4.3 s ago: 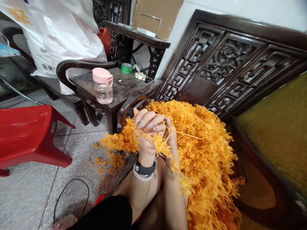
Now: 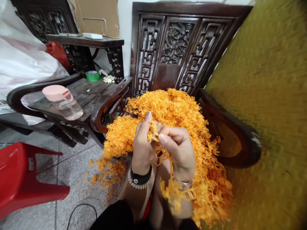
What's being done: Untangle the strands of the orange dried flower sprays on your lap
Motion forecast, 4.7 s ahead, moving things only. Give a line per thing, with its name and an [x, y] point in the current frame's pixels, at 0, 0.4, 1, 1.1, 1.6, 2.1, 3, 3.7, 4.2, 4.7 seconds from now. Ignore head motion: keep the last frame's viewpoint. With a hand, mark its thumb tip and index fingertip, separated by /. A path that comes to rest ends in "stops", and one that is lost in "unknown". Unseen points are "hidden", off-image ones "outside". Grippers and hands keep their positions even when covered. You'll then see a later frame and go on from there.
orange flower spray: [168, 163] [171, 160] [176, 163] [175, 160] [170, 156] [179, 135] [174, 122] [157, 153] [164, 153] [178, 146]
left hand: [149, 113]/[148, 136] [147, 112]/[143, 132] [148, 113]/[157, 125] [149, 110]/[158, 113] [141, 113]/[148, 127] [157, 112]/[156, 126] [166, 120]/[167, 120] [144, 112]/[163, 125] [143, 112]/[156, 123] [109, 112]/[132, 130]
right hand: [159, 137]/[163, 149] [176, 132]/[177, 145] [206, 119]/[202, 131] [207, 119]/[201, 131] [211, 120]/[207, 134] [175, 129]/[181, 117] [166, 128]/[162, 128] [159, 137]/[171, 158] [167, 141]/[177, 160] [175, 134]/[173, 151]

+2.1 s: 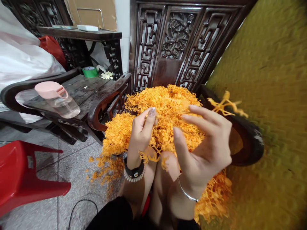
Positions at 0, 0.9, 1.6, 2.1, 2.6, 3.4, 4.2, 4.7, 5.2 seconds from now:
orange flower spray: [180, 134] [174, 120] [156, 153] [163, 153] [178, 146] [190, 139] [181, 124] [197, 134] [193, 132]
left hand: [155, 109]/[155, 124] [165, 118]/[166, 117] [142, 109]/[162, 123] [141, 110]/[155, 121] [104, 110]/[129, 129] [160, 119]/[169, 129] [170, 121]/[167, 132] [126, 118]/[134, 135] [163, 119]/[161, 132]
right hand: [175, 127]/[182, 115] [166, 126]/[161, 126] [158, 137]/[170, 158] [166, 141]/[177, 161] [175, 133]/[173, 151] [176, 122]/[171, 137] [203, 115]/[195, 137] [225, 119]/[217, 142] [226, 117]/[208, 137]

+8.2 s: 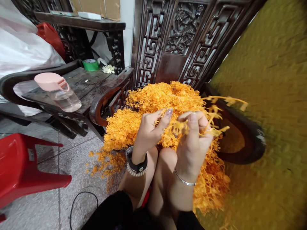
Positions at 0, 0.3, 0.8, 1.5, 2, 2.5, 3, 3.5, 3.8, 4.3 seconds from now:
orange flower spray: [199, 121] [213, 128] [214, 122] [204, 118] [231, 133] [221, 155] [205, 142] [216, 141] [216, 142] [217, 162]
left hand: [173, 112]/[165, 127] [170, 109]/[172, 120] [174, 111]/[167, 128] [169, 109]/[167, 125] [169, 105]/[171, 119] [175, 108]/[173, 123] [193, 133]/[178, 147] [179, 117]/[180, 131] [186, 123]/[185, 127] unknown
right hand: [190, 114]/[183, 127] [201, 112]/[193, 121] [203, 111]/[192, 113] [171, 116]/[169, 114] [193, 111]/[197, 109] [191, 113]/[205, 109] [197, 125]/[198, 127] [229, 120]/[226, 124] [231, 119]/[222, 113] [213, 116]/[195, 103]

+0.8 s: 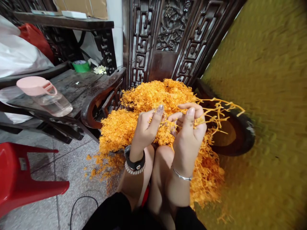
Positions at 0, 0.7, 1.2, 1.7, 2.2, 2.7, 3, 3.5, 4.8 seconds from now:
orange flower spray: [201, 117] [192, 114] [218, 127] [209, 149] [193, 137] [203, 136] [204, 136] [204, 156] hidden
left hand: [163, 108]/[158, 126] [158, 107]/[158, 122] [158, 103]/[162, 117] [163, 105]/[164, 120] [181, 129]/[169, 144] [168, 114]/[170, 128] [176, 120]/[175, 124] unknown
right hand: [191, 106]/[181, 109] [161, 114]/[159, 111] [182, 107]/[185, 105] [180, 109]/[192, 104] [184, 121]/[187, 123] [214, 114]/[211, 118] [216, 113]/[207, 108] [198, 111]/[181, 99] unknown

